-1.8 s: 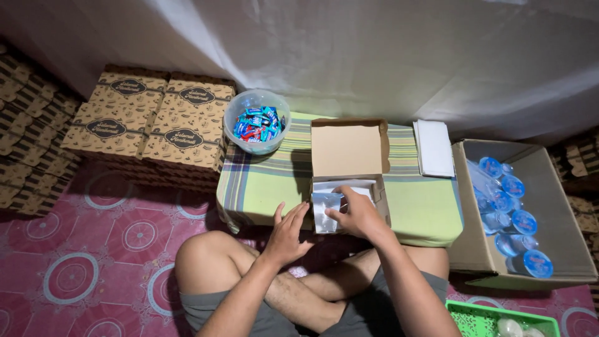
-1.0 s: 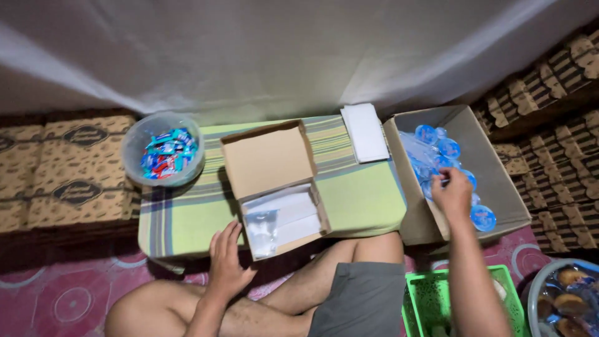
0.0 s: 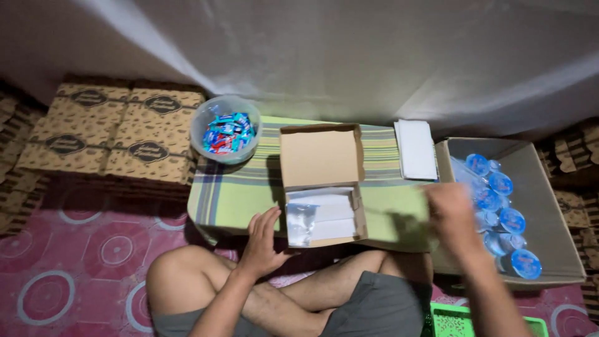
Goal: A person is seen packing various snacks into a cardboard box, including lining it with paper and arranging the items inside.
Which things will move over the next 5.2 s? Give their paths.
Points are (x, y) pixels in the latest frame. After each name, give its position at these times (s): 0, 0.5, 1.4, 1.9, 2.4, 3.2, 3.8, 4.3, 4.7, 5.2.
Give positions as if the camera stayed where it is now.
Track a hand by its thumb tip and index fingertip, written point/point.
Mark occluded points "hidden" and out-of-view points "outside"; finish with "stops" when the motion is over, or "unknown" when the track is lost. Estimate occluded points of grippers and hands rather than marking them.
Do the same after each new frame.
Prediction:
thin wrapped drinking straw: (420, 188) (308, 197) hidden hidden hidden hidden hidden hidden hidden hidden
yellow pastry in printed clear wrapper: hidden hidden outside outside outside (310, 307) (304, 315) (297, 326) (298, 315) (308, 314)
left hand: (299, 250)/(278, 211) (296, 249)/(279, 211) (276, 244)/(270, 208) (265, 236)/(265, 202) unknown
right hand: (429, 213)/(421, 192) (324, 198)/(322, 201) outside outside outside (315, 322)/(316, 313) (325, 318)/(326, 305) (319, 325)/(315, 320) (322, 319)/(316, 314) (326, 319)/(319, 314)

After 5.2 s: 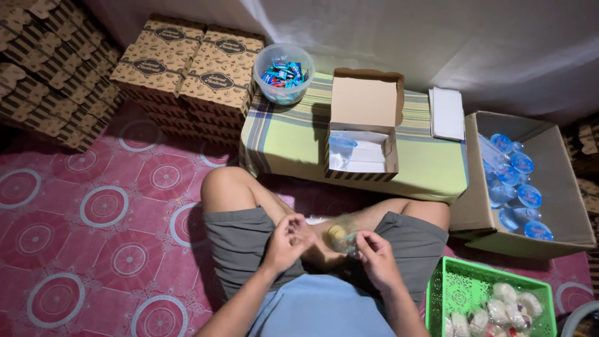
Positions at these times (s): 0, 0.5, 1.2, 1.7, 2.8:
yellow pastry in printed clear wrapper: (341, 237) (325, 227) (331, 232) (340, 233) (377, 151)
left hand: (314, 242)/(308, 222) (314, 223)/(321, 217) (312, 226)/(316, 226) (323, 225)/(327, 224) (360, 140)/(366, 128)
right hand: (358, 240)/(350, 237) (341, 242)/(339, 228) (363, 228)/(356, 229) (368, 227)/(361, 230) (393, 138)/(400, 145)

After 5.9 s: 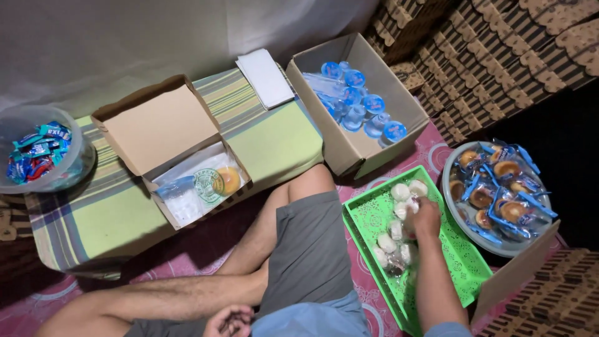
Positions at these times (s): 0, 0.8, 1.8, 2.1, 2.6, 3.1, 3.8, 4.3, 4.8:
white and purple cake in clear wrapper: (412, 205) (346, 201) (247, 270) (247, 272) (251, 270) (249, 290) (239, 288) (241, 293) (236, 299)
left hand: (249, 330)/(248, 311) (237, 298)/(241, 278) (223, 280)/(220, 271) (220, 280)/(224, 275) (216, 288)/(217, 283) (225, 312)/(222, 308) (213, 297)/(213, 294) (219, 316)/(212, 297) (206, 310)/(204, 302)
right hand: (410, 210)/(416, 201) (342, 218)/(360, 199) (267, 267)/(265, 262) (268, 265)/(266, 262) (276, 264)/(270, 259) (269, 271)/(258, 262) (255, 269)/(253, 266) (256, 261)/(252, 266) (258, 255)/(247, 252)

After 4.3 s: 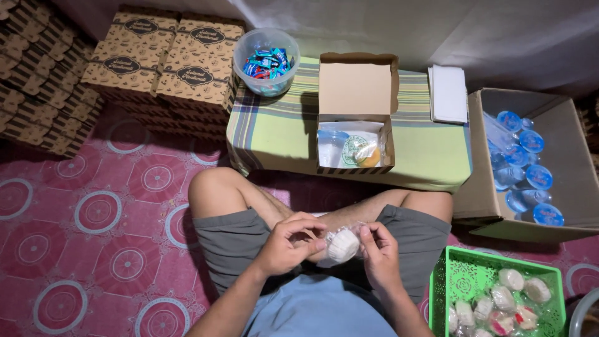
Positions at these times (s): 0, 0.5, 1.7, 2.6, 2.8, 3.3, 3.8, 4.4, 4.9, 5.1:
white and purple cake in clear wrapper: (343, 244) (334, 246) (333, 240) (323, 243) (316, 240) (319, 238) (320, 239) (323, 240) (322, 248) (316, 240)
left hand: (322, 246)/(326, 229) (320, 234)/(323, 228) (317, 232)/(320, 226) (315, 233)/(324, 225) (313, 227)/(314, 221) (312, 224)/(312, 222) (315, 225)/(314, 221) (319, 232)/(320, 227) (321, 239)/(323, 233) (311, 229)/(313, 224)
right hand: (365, 231)/(357, 232) (364, 228)/(354, 219) (361, 234)/(356, 234) (339, 235)/(339, 231) (358, 231)/(352, 221) (334, 240)/(333, 225) (337, 240)/(337, 233) (339, 236)/(333, 234) (338, 246)/(335, 236) (348, 241)/(348, 230)

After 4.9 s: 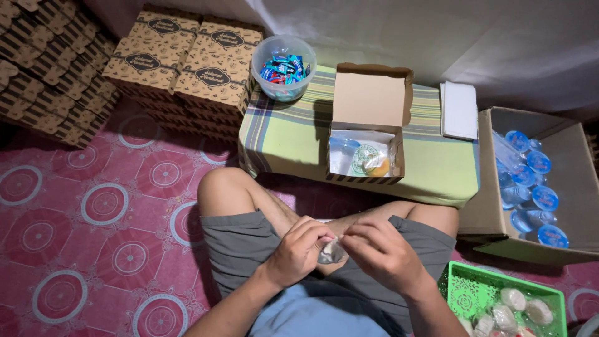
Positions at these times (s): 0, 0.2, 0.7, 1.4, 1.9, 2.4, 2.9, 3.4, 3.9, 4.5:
white and purple cake in clear wrapper: (330, 250) (324, 242) (324, 234) (326, 233) (322, 235) (325, 228) (343, 223) (348, 224) (347, 225) (344, 228)
left hand: (330, 241)/(332, 235) (319, 231)/(323, 226) (307, 219)/(309, 219) (311, 223)/(311, 222) (312, 218)/(313, 218) (315, 222)/(315, 220) (341, 263)/(339, 242) (326, 243)/(329, 238) (303, 227)/(301, 208) (293, 207)/(294, 191)
right hand: (346, 249)/(344, 238) (356, 245)/(357, 234) (351, 235)/(362, 228) (352, 236)/(354, 227) (392, 227)/(391, 201) (426, 212)/(398, 213) (351, 234)/(354, 212) (351, 236)/(363, 214) (350, 238)/(360, 219) (352, 239)/(358, 221)

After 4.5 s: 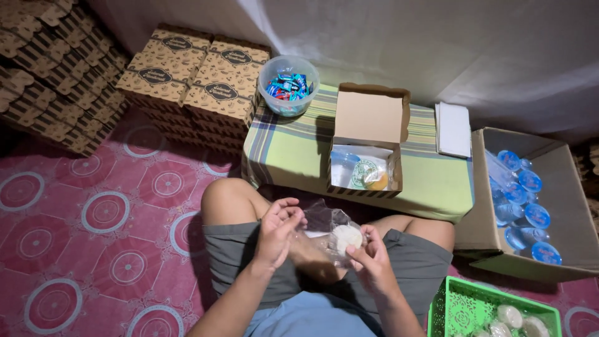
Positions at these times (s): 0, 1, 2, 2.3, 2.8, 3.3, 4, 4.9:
white and purple cake in clear wrapper: (344, 240) (327, 238) (336, 252) (331, 249) (330, 246) (329, 251) (333, 249) (336, 239)
left hand: (296, 217)/(297, 202) (306, 224)/(298, 206) (316, 231)/(318, 225) (312, 229)/(314, 227) (309, 228)/(311, 221) (309, 229)/(311, 224) (303, 238)/(313, 236) (309, 223)/(300, 201)
right hand: (352, 251)/(358, 234) (351, 239)/(347, 238) (366, 230)/(360, 226) (367, 229)/(360, 227) (357, 241)/(356, 228) (360, 238)/(357, 228) (368, 249)/(362, 243) (360, 245)/(381, 235)

